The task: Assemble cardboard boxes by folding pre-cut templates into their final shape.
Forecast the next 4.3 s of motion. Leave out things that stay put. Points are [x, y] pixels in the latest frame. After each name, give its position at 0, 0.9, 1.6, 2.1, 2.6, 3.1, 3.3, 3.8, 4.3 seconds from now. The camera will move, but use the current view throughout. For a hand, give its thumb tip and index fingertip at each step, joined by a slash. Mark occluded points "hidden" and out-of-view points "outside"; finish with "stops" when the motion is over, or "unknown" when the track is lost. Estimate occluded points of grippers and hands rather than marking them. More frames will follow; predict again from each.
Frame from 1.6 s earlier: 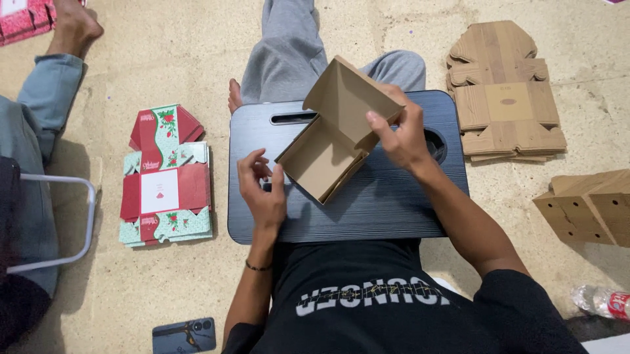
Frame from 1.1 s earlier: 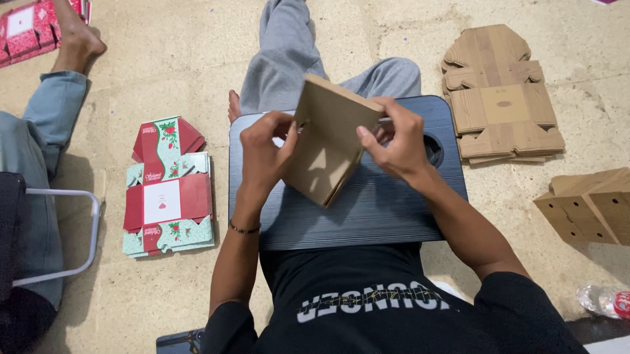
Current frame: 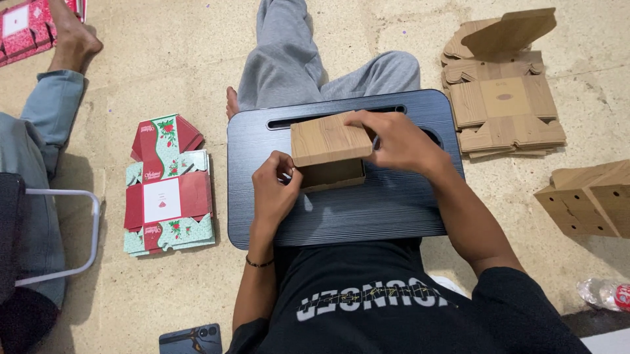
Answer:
wood-patterned cardboard box: [330, 149] [329, 156] [329, 153] [329, 153] [325, 152] [362, 110] [488, 31] outside [621, 130]
left hand: [297, 172]/[293, 168] [335, 210]/[296, 139] [320, 193]/[328, 127] [334, 195]/[326, 128] [330, 199]/[315, 128] [318, 183]/[293, 137] [330, 193]/[318, 161] [334, 187]/[324, 159] [343, 184]/[332, 155]
right hand: [352, 148]/[346, 123] [373, 200]/[337, 122] [351, 191]/[328, 108] [351, 195]/[328, 110] [348, 193]/[329, 117] [383, 160]/[366, 82] [452, 90]/[508, 17] outside [511, 199]/[544, 161]

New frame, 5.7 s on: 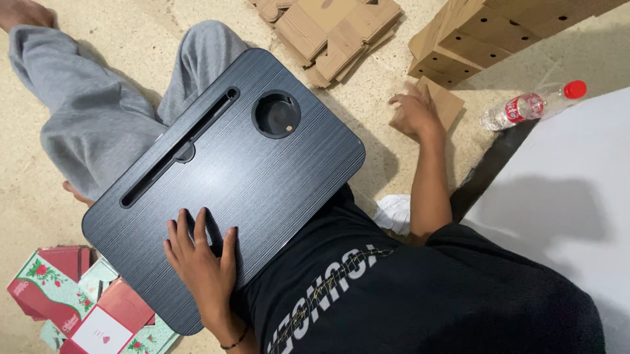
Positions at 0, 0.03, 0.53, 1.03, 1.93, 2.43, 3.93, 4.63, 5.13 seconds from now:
wood-patterned cardboard box: [431, 110] [428, 112] [410, 150] [366, 159] stops
wood-patterned cardboard box template: [328, 14] [328, 14] [328, 14] [330, 41] [307, 9] hidden [105, 223] [129, 223] [128, 224]
left hand: [232, 230]/[204, 211] [231, 230]/[203, 212] [221, 237]/[191, 217] [216, 247]/[187, 224] [214, 244]/[188, 222] [172, 248]/[139, 234] [158, 267]/[160, 263] [204, 257]/[215, 267] [201, 259]/[220, 263]
right hand: [392, 126]/[387, 106] [390, 126]/[396, 99] [383, 123]/[405, 78] [344, 107]/[332, 83] outside/[355, 11] unknown

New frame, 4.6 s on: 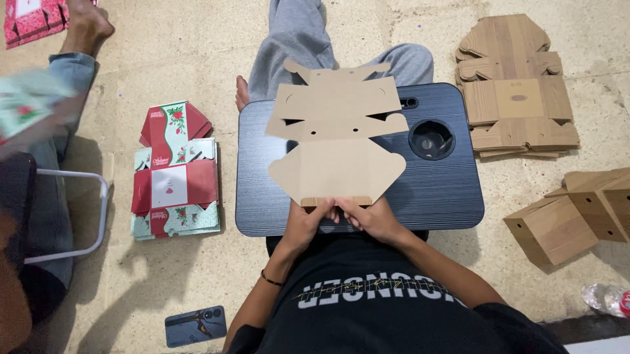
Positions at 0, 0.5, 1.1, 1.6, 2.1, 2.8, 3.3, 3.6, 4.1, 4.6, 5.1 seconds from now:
wood-patterned cardboard box template: [337, 133] [336, 133] [337, 127] [333, 131] [329, 137] [334, 127] [326, 131] [329, 134] [340, 158] stops
left hand: [335, 197]/[333, 210] [333, 196]/[338, 211] [310, 187]/[315, 217] [322, 191]/[321, 215] [340, 201]/[335, 209] [308, 186]/[313, 216] [298, 188]/[301, 221] [302, 199]/[309, 226] [344, 194]/[333, 163] [342, 224]/[332, 169] [347, 228]/[340, 167]
right hand: [337, 198]/[346, 217] [344, 196]/[344, 216] [356, 184]/[349, 214] [340, 198]/[345, 219] [341, 201]/[347, 219] [356, 182]/[345, 213] [340, 228]/[357, 224] [358, 195]/[346, 192] [348, 178]/[346, 164] [358, 222]/[357, 167] [349, 229]/[344, 166]

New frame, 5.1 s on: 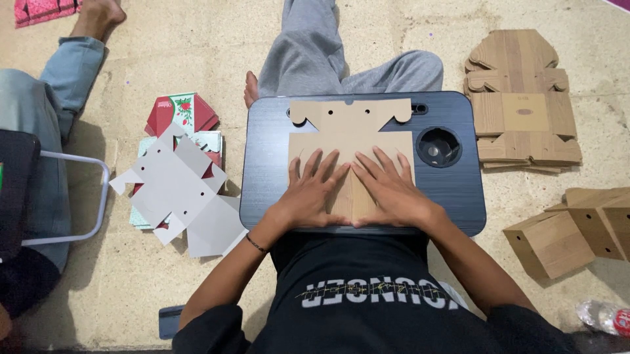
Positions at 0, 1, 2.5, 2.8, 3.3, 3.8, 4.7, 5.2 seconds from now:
wood-patterned cardboard box template: [350, 160] [350, 160] [328, 155] [318, 149] [318, 147] [326, 146] [328, 138] [326, 145]
left hand: [352, 226]/[348, 165] [332, 222]/[324, 165] [302, 175]/[300, 178] [306, 171]/[305, 178] [318, 183]/[321, 176] [313, 179]/[322, 179] [290, 173]/[299, 169] [314, 177]/[324, 178]
right hand: [353, 228]/[351, 165] [371, 227]/[375, 165] [366, 118]/[369, 112] [337, 182]/[340, 162] [335, 175]/[333, 175] [341, 175]/[335, 176] [354, 158]/[342, 162] [343, 175]/[332, 181]

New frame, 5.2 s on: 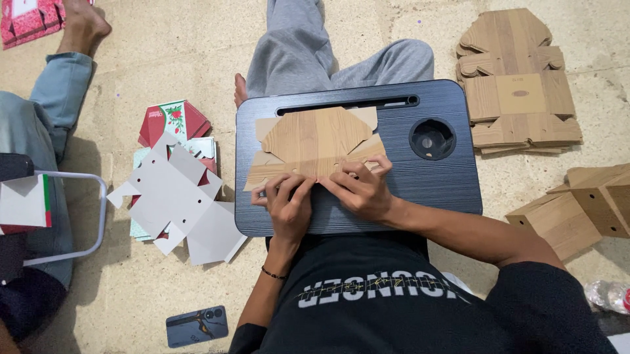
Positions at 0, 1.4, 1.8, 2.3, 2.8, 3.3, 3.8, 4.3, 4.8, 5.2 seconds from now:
wood-patterned cardboard box template: [315, 146] [306, 145] [318, 151] [316, 157] [315, 162] [315, 169] [316, 165] [304, 162] [319, 133] [315, 146]
left hand: [306, 179]/[315, 179] [300, 179]/[313, 178] [312, 186]/[321, 190] [301, 181]/[308, 179] [306, 176]/[301, 166] [307, 177]/[302, 165] [289, 175]/[285, 169] [269, 180]/[265, 153] [282, 179]/[251, 155] [268, 211]/[216, 170]
right hand: [335, 175]/[324, 182] [315, 192]/[327, 172] [328, 178]/[336, 140] [326, 149]/[340, 111] [331, 143]/[338, 115] [331, 147]/[332, 125] [346, 125]/[341, 127] [328, 149]/[317, 152] [348, 136]/[338, 127] [325, 230]/[295, 198]

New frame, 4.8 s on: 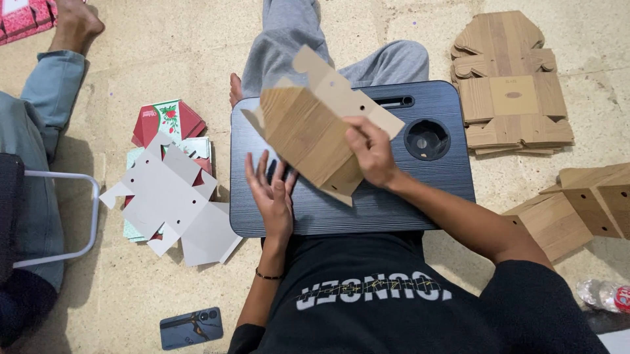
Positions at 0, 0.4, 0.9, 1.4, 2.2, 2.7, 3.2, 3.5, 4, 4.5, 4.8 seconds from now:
wood-patterned cardboard box template: [317, 133] [312, 146] [306, 142] [299, 156] [298, 82] [319, 132] [309, 136] [310, 126] [308, 126] [291, 118] [290, 118]
left hand: [280, 179]/[247, 155] [265, 211]/[212, 170] [234, 185]/[220, 165] [235, 184]/[236, 164] [246, 173]/[248, 167] [311, 176]/[321, 192] [307, 177]/[317, 189] [296, 176]/[315, 190] [259, 193]/[265, 165] [253, 178]/[229, 168] [302, 172]/[289, 156]
right hand: [345, 136]/[335, 127] [322, 231]/[292, 198] [355, 119]/[382, 83] [349, 134]/[351, 119] [355, 113]/[355, 127] [319, 174]/[326, 190] [318, 173]/[322, 192] [320, 171]/[322, 194] [337, 155]/[343, 187] [360, 124]/[373, 83] [329, 147]/[347, 90]

